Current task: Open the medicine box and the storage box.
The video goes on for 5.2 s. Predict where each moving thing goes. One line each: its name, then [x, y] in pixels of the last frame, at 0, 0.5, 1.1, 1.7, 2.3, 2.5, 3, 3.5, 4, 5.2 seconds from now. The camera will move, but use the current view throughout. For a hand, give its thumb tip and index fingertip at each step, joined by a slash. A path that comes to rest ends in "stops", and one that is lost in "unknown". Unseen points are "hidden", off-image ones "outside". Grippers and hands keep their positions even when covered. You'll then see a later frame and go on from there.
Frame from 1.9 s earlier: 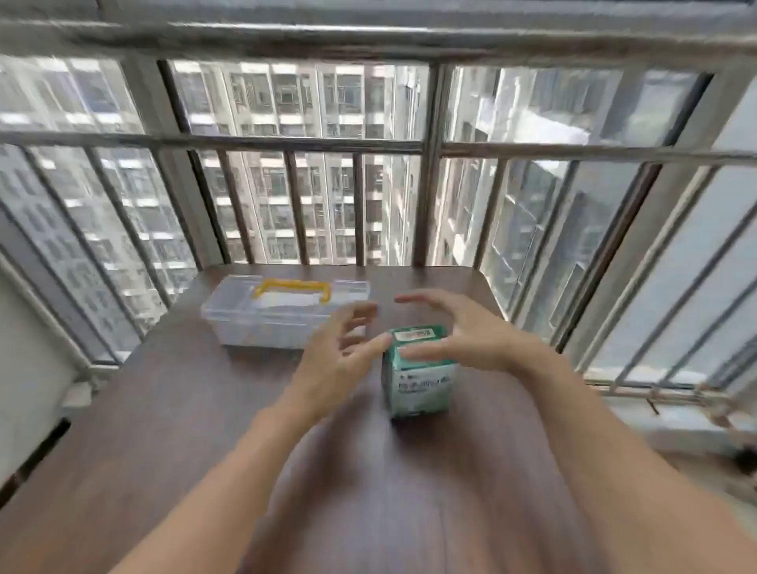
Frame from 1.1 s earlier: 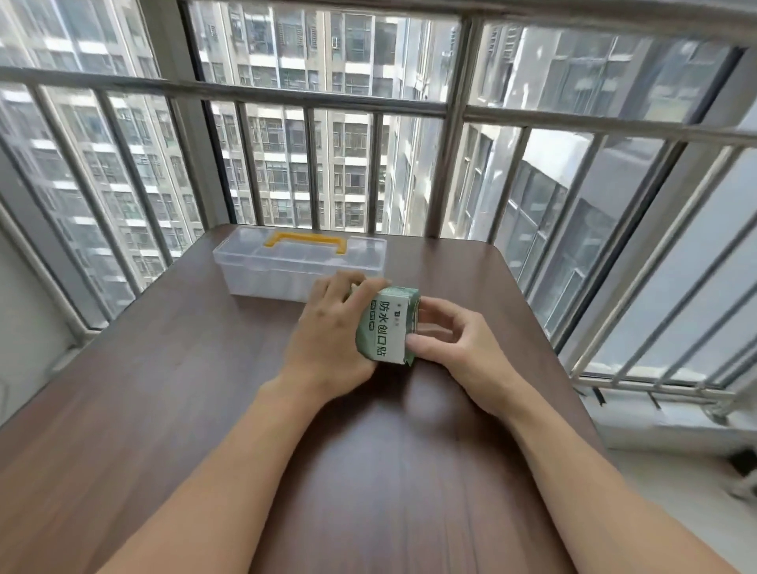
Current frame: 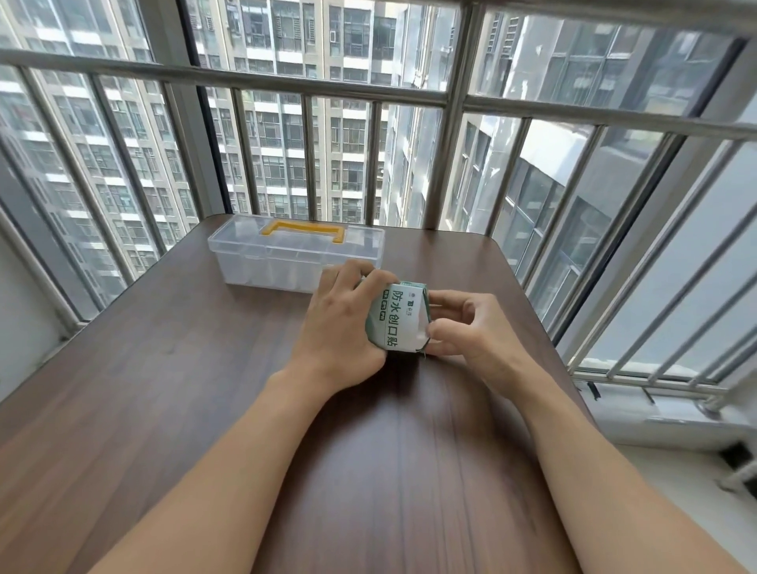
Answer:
green and white bandage carton: [396, 317] [397, 321] [388, 323] [389, 309] [420, 318] [425, 307] [409, 279] stops
clear plastic storage box with yellow handle: [296, 254] [296, 254] [296, 254] [296, 254] [296, 254] [296, 254] [296, 254] [266, 301] [289, 336] [301, 320]
left hand: [378, 337]/[392, 287] [373, 341]/[389, 290] [375, 338]/[390, 290] [402, 331]/[390, 278] [443, 341]/[383, 310] [427, 342]/[389, 307] [272, 227]/[220, 209] [199, 226]/[186, 241] [271, 279]/[250, 272] [257, 265]/[204, 245]
right hand: [432, 334]/[407, 300] [412, 316]/[418, 288] [413, 326]/[406, 292] [435, 304]/[429, 267] [412, 291]/[431, 264] [415, 318]/[435, 259] [307, 302]/[329, 244] [295, 332]/[325, 266] [310, 328]/[349, 347] [362, 320]/[340, 314]

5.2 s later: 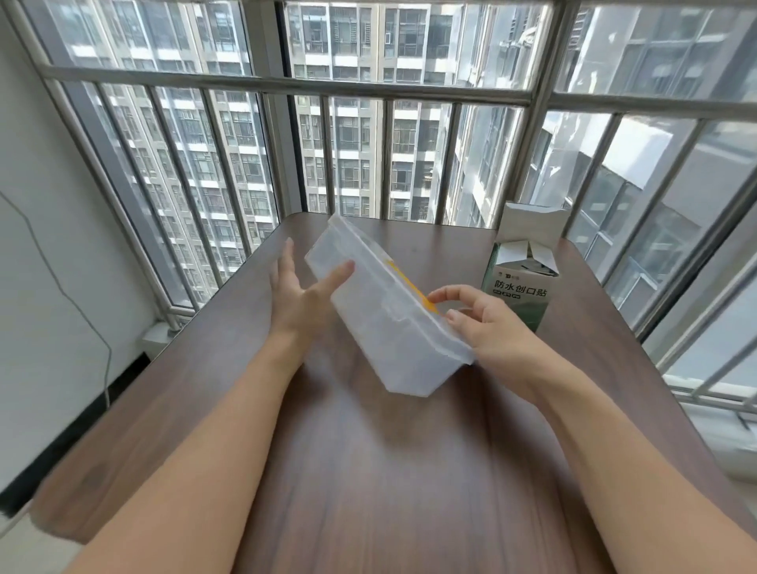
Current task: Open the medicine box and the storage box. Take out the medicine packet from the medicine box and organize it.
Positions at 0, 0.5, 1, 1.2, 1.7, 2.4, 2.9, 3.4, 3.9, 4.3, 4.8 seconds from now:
green and white bandage carton: [519, 285] [519, 285] [519, 285] [519, 285] [519, 285] [519, 285] [519, 285] [519, 285] [522, 269] [525, 299] [520, 306]
clear plastic storage box with yellow handle: [388, 310] [370, 292] [357, 276] [340, 262] [341, 271] [348, 268] [374, 280] [369, 279] stops
left hand: [353, 258]/[301, 239] [332, 248]/[301, 235] [326, 245]/[285, 232] [321, 232]/[265, 223] [315, 235]/[264, 225] [304, 253]/[268, 244] [340, 323]/[299, 229] [340, 278]/[305, 239] [519, 277]/[495, 239] [497, 263]/[485, 264] [513, 266]/[492, 255]
right hand: [447, 313]/[427, 306] [424, 309]/[425, 290] [437, 287]/[440, 270] [385, 270]/[405, 220] [325, 219]/[339, 207] [419, 234]/[417, 231] [418, 228]/[429, 171] [503, 298]/[520, 261] [514, 264]/[528, 245] [550, 248]/[552, 256] [538, 276]/[529, 260]

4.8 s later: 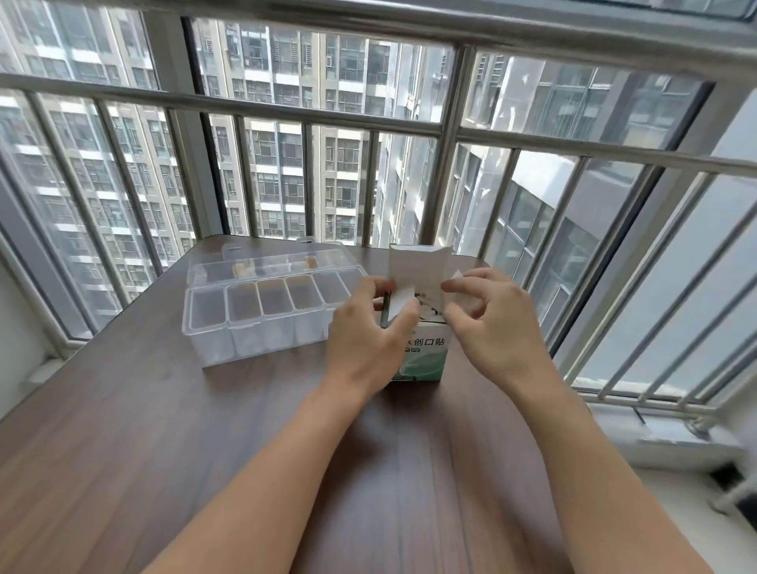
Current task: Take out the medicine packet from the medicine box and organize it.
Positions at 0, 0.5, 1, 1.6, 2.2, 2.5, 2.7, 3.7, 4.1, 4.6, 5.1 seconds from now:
green and white bandage carton: [420, 337] [414, 340] [420, 339] [419, 340] [423, 337] [427, 336] [428, 337] [395, 345] stops
stack of bandage packets: hidden hidden hidden hidden [430, 287] [464, 248] [455, 259] [289, 357] [300, 365] [308, 360] [307, 358]
left hand: [417, 295]/[402, 283] [384, 286]/[396, 299] [391, 290]/[400, 298] [397, 289]/[400, 297] [433, 307]/[401, 269] [435, 312]/[402, 272] [419, 323]/[403, 274] [304, 327]/[331, 339] [324, 358]/[335, 350] [289, 320]/[352, 345] [307, 338]/[339, 351]
right hand: [445, 303]/[438, 287] [428, 313]/[430, 302] [449, 315]/[438, 302] [444, 315]/[428, 301] [432, 276]/[439, 279] [490, 228]/[485, 240] [481, 245]/[474, 255] [260, 422]/[297, 298] [275, 442]/[314, 309] [291, 422]/[307, 328] [292, 420]/[312, 324]

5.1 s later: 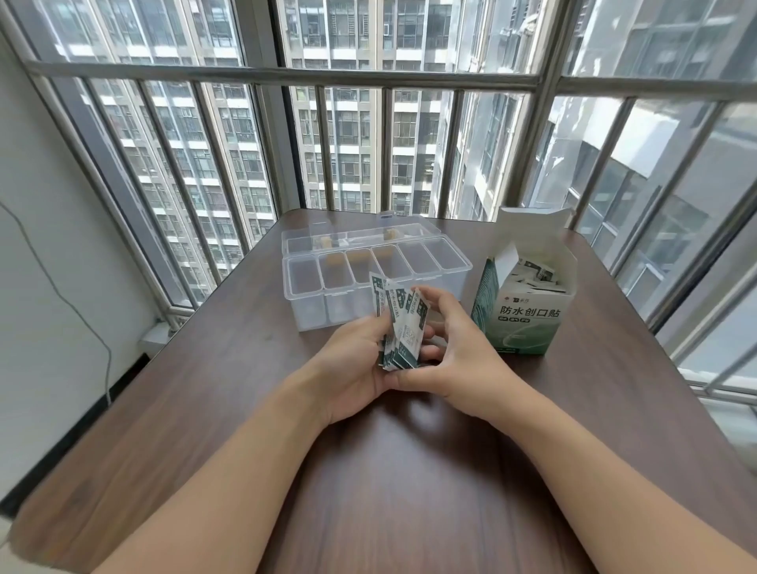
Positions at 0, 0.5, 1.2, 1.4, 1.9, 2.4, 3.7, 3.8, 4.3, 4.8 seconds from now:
stack of bandage packets: [401, 325] [406, 335] [400, 326] [402, 327] [393, 322] [403, 328] [393, 330] [388, 326] [428, 351] [407, 330]
left hand: [401, 306]/[433, 321] [408, 318]/[437, 317] [396, 314]/[421, 311] [399, 319]/[422, 316] [395, 317]/[411, 317] [405, 314]/[398, 311] [429, 310]/[434, 335] [413, 297]/[437, 314] [446, 317]/[482, 355] [433, 322]/[448, 349]
right hand: [387, 385]/[404, 292] [419, 318]/[416, 302] [422, 311]/[431, 290] [429, 311]/[438, 293] [459, 317]/[460, 298] [406, 310]/[420, 306] [392, 314]/[397, 333] [419, 282]/[417, 312] [428, 281]/[414, 301] [389, 390]/[407, 255]

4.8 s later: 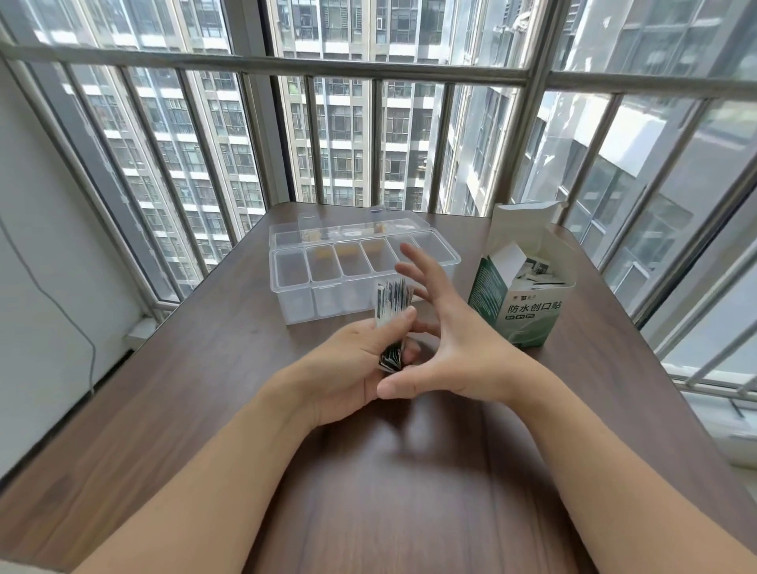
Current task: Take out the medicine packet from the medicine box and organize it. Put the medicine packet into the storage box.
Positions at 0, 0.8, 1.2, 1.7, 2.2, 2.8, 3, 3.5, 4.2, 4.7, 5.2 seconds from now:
stack of bandage packets: [394, 323] [394, 341] [379, 333] [362, 317] [278, 209] [285, 234] [290, 240] [287, 256] [284, 260] [286, 269] [291, 276]
left hand: [420, 315]/[435, 342] [414, 291]/[437, 335] [394, 346]/[414, 332] [366, 346]/[394, 320] [225, 246]/[232, 228] [296, 297]/[279, 243] [299, 296]/[286, 249] [314, 294]/[277, 241] [282, 276]/[281, 255] [282, 275]/[273, 242] [282, 277]/[273, 244]
right hand: [375, 383]/[395, 247] [387, 388]/[371, 259] [370, 332]/[377, 272] [380, 286]/[373, 287] [311, 190]/[302, 190] [290, 210]/[293, 217] [294, 219]/[299, 223] [285, 234]/[296, 242] [282, 248]/[290, 252] [278, 260]/[294, 260] [290, 252]/[279, 245]

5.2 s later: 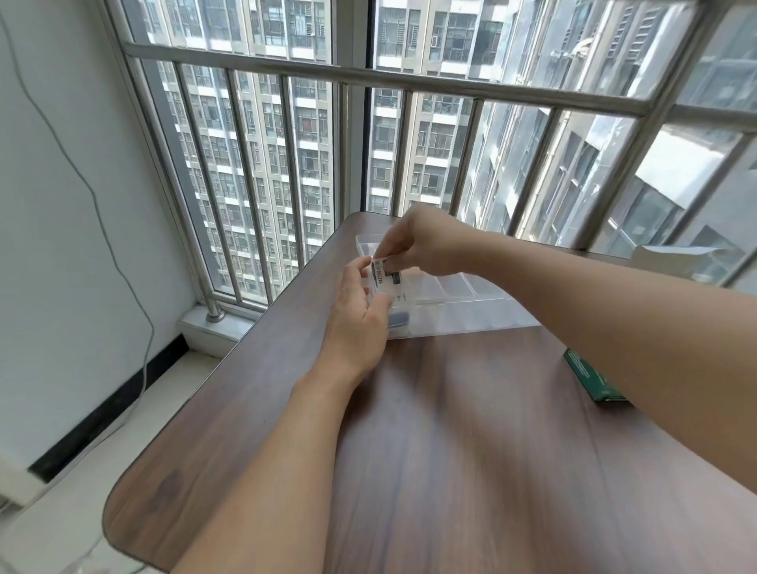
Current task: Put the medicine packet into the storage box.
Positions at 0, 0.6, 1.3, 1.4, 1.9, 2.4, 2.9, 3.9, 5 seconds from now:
green and white bandage carton: [597, 379] [597, 379] [597, 379] [597, 379] [597, 379] [597, 379] [597, 379] [686, 346] [637, 358]
stack of bandage packets: [390, 291] [391, 295] [391, 293] [392, 293] [391, 294] [392, 296] [390, 296] [405, 294] [405, 294]
left hand: [382, 292]/[374, 257] [383, 291]/[376, 256] [384, 292]/[377, 257] [382, 290]/[375, 257] [380, 293]/[374, 256] [381, 290]/[375, 257] [381, 289]/[378, 257] [702, 367]/[652, 259] [640, 367]/[590, 298]
right hand: [389, 266]/[377, 258] [385, 271]/[379, 262] [388, 260]/[380, 264] [384, 260]/[381, 259] [390, 268]/[386, 264] [396, 295]/[396, 270] [388, 295]/[390, 273] [688, 321]/[675, 291] [638, 313]/[637, 312]

